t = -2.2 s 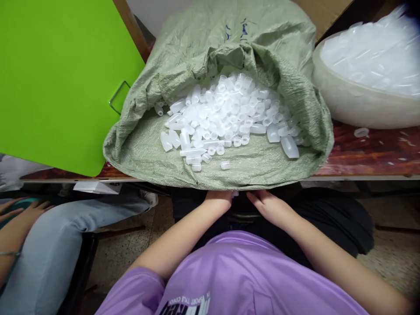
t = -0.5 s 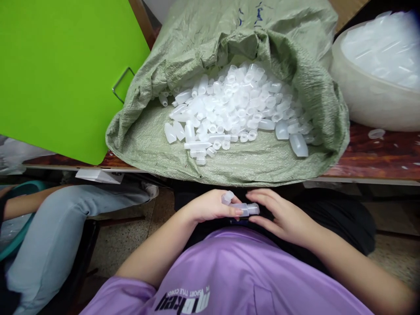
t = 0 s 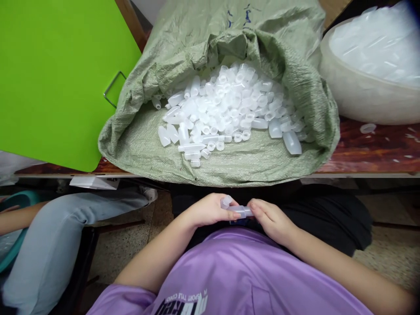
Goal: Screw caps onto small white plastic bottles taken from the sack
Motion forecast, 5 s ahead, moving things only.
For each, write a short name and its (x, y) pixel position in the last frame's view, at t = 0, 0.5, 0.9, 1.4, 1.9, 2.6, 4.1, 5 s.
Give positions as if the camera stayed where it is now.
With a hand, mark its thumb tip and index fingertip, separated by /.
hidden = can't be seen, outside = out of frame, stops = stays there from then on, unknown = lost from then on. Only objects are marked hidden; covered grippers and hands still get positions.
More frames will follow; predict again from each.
small white plastic bottle: (226, 202) (227, 209) (224, 208) (221, 208) (225, 198) (224, 221) (231, 220) hidden
translucent plastic cap: (246, 135) (246, 135) (246, 135) (245, 135) (250, 188) (238, 216) (244, 219) hidden
left hand: (245, 218)/(241, 212) (243, 229)/(240, 219) (236, 192)/(235, 186) (231, 220)/(228, 205) (233, 209)/(240, 199) (230, 214)/(233, 240) (240, 239)/(231, 233) (251, 207)/(246, 190)
right hand: (251, 208)/(248, 213) (241, 217)/(253, 227) (244, 201)/(242, 202) (244, 140)/(245, 131) (249, 195)/(245, 184) (250, 226)/(237, 226) (243, 231)/(237, 213) unknown

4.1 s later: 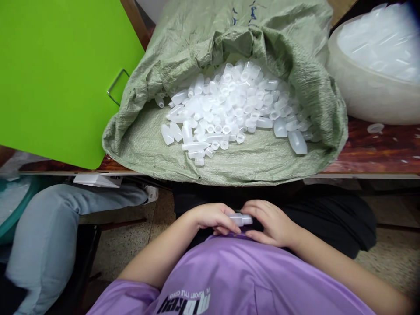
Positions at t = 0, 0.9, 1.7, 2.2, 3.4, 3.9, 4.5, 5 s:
small white plastic bottle: (195, 146) (195, 146) (200, 145) (205, 185) (231, 204) (234, 211) hidden hidden
translucent plastic cap: (224, 144) (224, 144) (224, 143) (239, 179) (242, 204) (246, 214) hidden hidden
left hand: (243, 238)/(234, 232) (254, 206)/(248, 189) (196, 150)/(197, 147) (213, 189)/(198, 175) (230, 194)/(229, 202) (236, 199)/(230, 208) (238, 187)/(236, 186) (204, 170)/(205, 164)

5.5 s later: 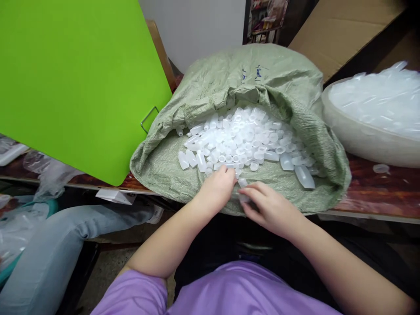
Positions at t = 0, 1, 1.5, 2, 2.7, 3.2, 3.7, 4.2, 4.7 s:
small white plastic bottle: (228, 166) (234, 193) (239, 212) (248, 242) (247, 256) (253, 244) (255, 258) (256, 263) (258, 232)
translucent plastic cap: (244, 198) (252, 180) (258, 212) (259, 240) (256, 256) (263, 245) (263, 261) hidden hidden
left hand: (236, 179)/(233, 178) (226, 173)/(225, 170) (238, 226)/(242, 219) (250, 268)/(246, 262) (240, 276)/(241, 275) (251, 261)/(247, 256) (258, 283)/(248, 271) (255, 285)/(251, 278) (272, 258)/(264, 243)
right hand: (245, 202)/(238, 195) (249, 186)/(245, 179) (258, 220)/(251, 209) (256, 246)/(257, 248) (270, 267)/(248, 255) (264, 243)/(259, 250) (258, 259)/(256, 257) (259, 260)/(264, 272) (274, 228)/(268, 225)

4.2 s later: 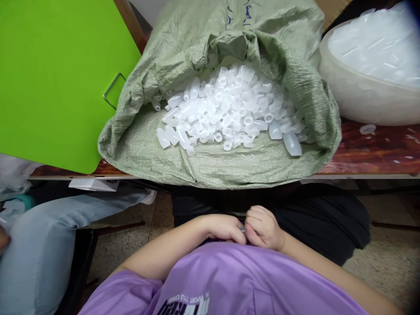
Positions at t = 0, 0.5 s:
small white plastic bottle: (242, 231) (245, 203)
left hand: (242, 248)/(238, 243) (258, 224)/(251, 212)
right hand: (246, 227)/(250, 236) (260, 198)/(254, 195)

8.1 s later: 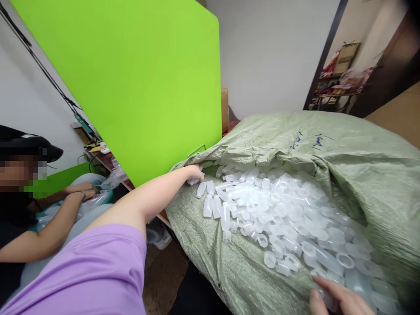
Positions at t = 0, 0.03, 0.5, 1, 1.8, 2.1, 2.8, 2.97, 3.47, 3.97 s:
translucent plastic cap: hidden hidden hidden (325, 295) (326, 298) (324, 297) (327, 291) (328, 290) (335, 306) outside
bunch of small white plastic bottles: (193, 180) (194, 181) (195, 178) (196, 175) (190, 181) (191, 182) (192, 185) (190, 185) (212, 261) outside

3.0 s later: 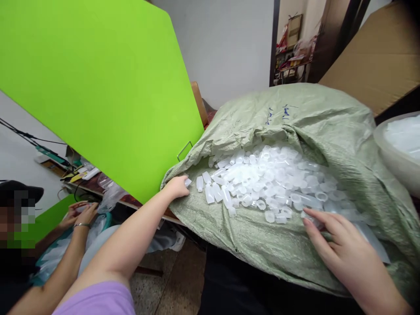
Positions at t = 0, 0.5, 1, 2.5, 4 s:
translucent plastic cap: (313, 220) (317, 225) (323, 309) outside (304, 311)
bunch of small white plastic bottles: (188, 182) (225, 230) outside (276, 309) (283, 311)
left hand: (186, 193)/(189, 182) (225, 236)/(224, 216) outside (276, 293)/(275, 289) (295, 314)/(291, 303)
right hand: (307, 226)/(304, 213) (305, 238)/(303, 212) outside/(308, 287) outside outside/(307, 312)

